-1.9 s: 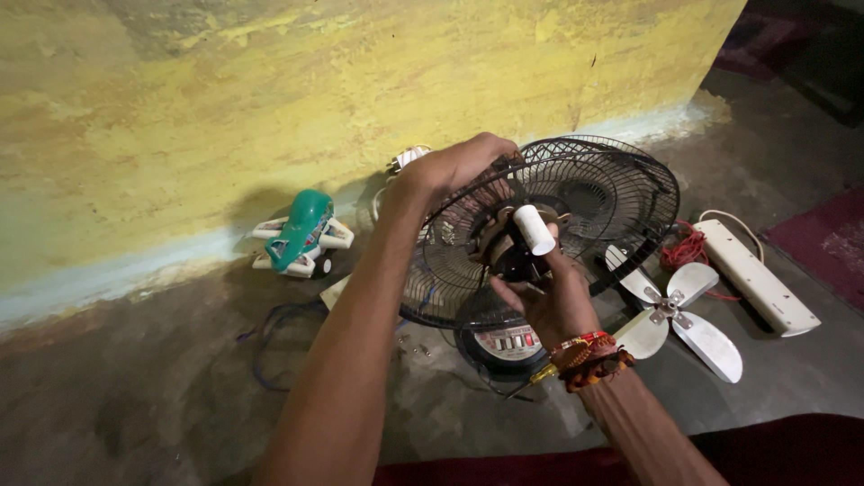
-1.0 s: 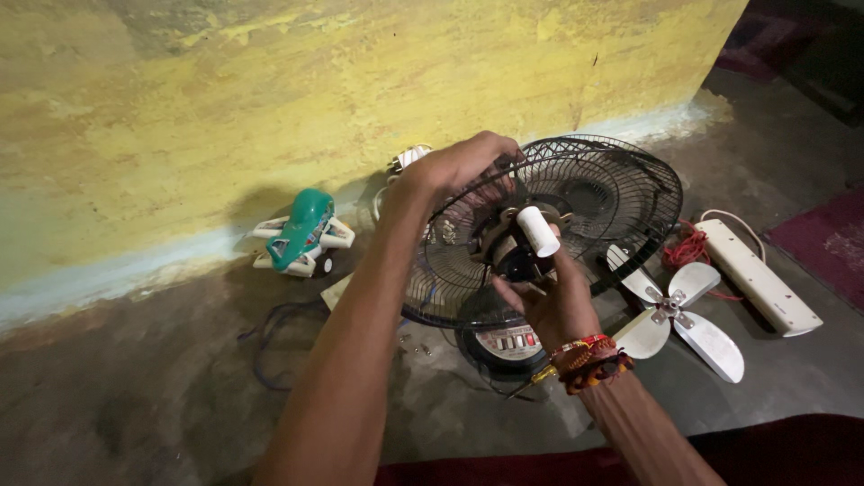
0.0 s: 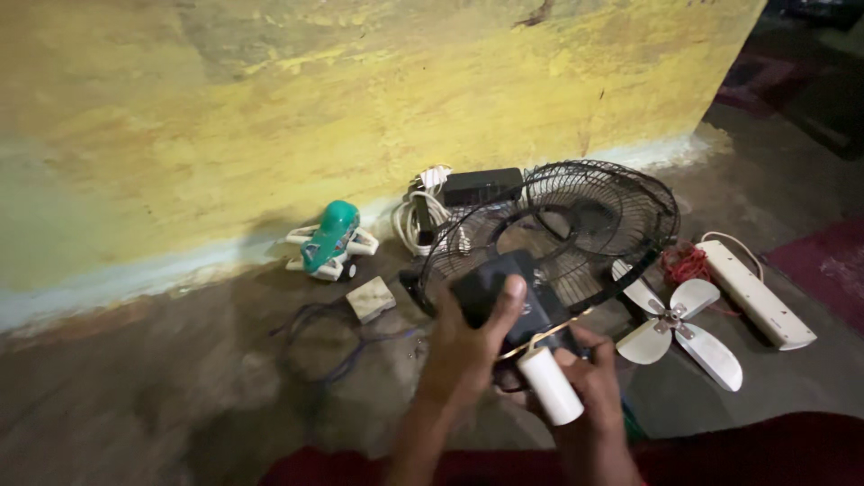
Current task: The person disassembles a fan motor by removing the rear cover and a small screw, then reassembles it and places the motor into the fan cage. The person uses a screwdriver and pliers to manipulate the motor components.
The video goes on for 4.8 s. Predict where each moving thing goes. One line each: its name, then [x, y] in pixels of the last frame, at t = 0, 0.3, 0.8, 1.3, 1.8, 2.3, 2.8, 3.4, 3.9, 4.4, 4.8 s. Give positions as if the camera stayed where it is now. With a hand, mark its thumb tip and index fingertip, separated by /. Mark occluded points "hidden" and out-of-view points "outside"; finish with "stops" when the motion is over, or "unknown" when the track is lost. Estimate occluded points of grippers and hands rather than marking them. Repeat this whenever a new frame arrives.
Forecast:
black fan motor with white capacitor: [513, 317] [384, 298] [370, 159] [474, 182] [488, 204] [482, 227] [504, 218] [522, 235] [531, 246] stops
left hand: [513, 281]/[476, 275] [392, 270]/[340, 258] [390, 141]/[316, 122] [476, 149]/[452, 166] [494, 175]/[480, 182] [472, 189]/[450, 191] [501, 164]/[503, 195] [519, 187]/[525, 190] [505, 194]/[523, 202] [470, 188]/[500, 210] [483, 201]/[497, 210]
right hand: [570, 349]/[559, 323] [478, 328]/[466, 308] [523, 232]/[520, 228] [520, 242]/[542, 221] [521, 240]/[529, 221] [513, 225]/[514, 228] [535, 229]/[542, 219] [570, 232]/[584, 236] [571, 244]/[573, 248] [518, 254]/[568, 235] [517, 252]/[567, 242]

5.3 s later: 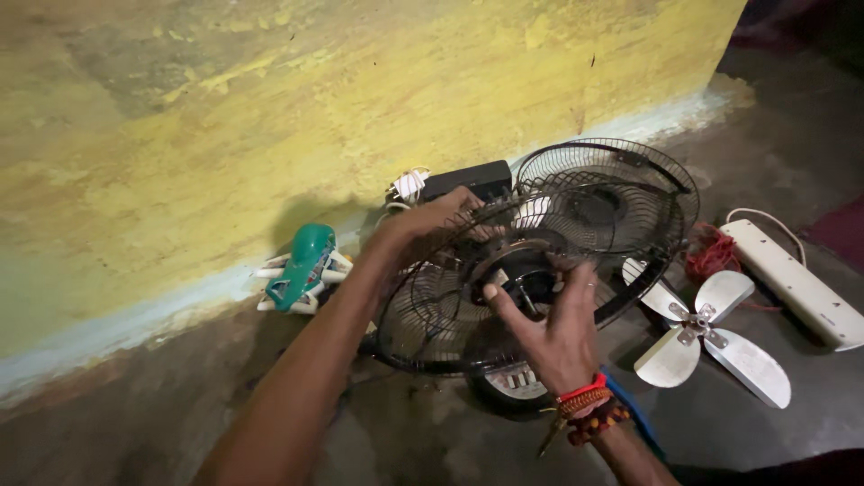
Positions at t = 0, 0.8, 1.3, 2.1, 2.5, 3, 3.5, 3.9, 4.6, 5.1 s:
black fan motor with white capacitor: [513, 263] [460, 210] [223, 275] [511, 297] [524, 268] [516, 275] [517, 278] [517, 283] [523, 266] [519, 271]
black wire fan cage with open center ring: [527, 270] [508, 276] [508, 276] [508, 276] [508, 274] [499, 280] [495, 283] [496, 283] [499, 284] [503, 280]
left hand: [477, 207]/[480, 219] [459, 199]/[435, 177] [209, 244]/[213, 231] [471, 208]/[446, 155] [500, 202]/[494, 172] [478, 182]/[476, 172] [486, 211]/[482, 178] [482, 205]/[476, 182] [483, 208]/[483, 182] [473, 198]/[481, 187]
right hand: [492, 292]/[551, 259] [510, 320]/[559, 270] [503, 372]/[509, 344] [513, 344]/[571, 315] [493, 272]/[559, 254] [480, 300]/[554, 261] [483, 308]/[559, 262] [485, 302]/[556, 272] [479, 281]/[556, 255] [483, 287]/[554, 248]

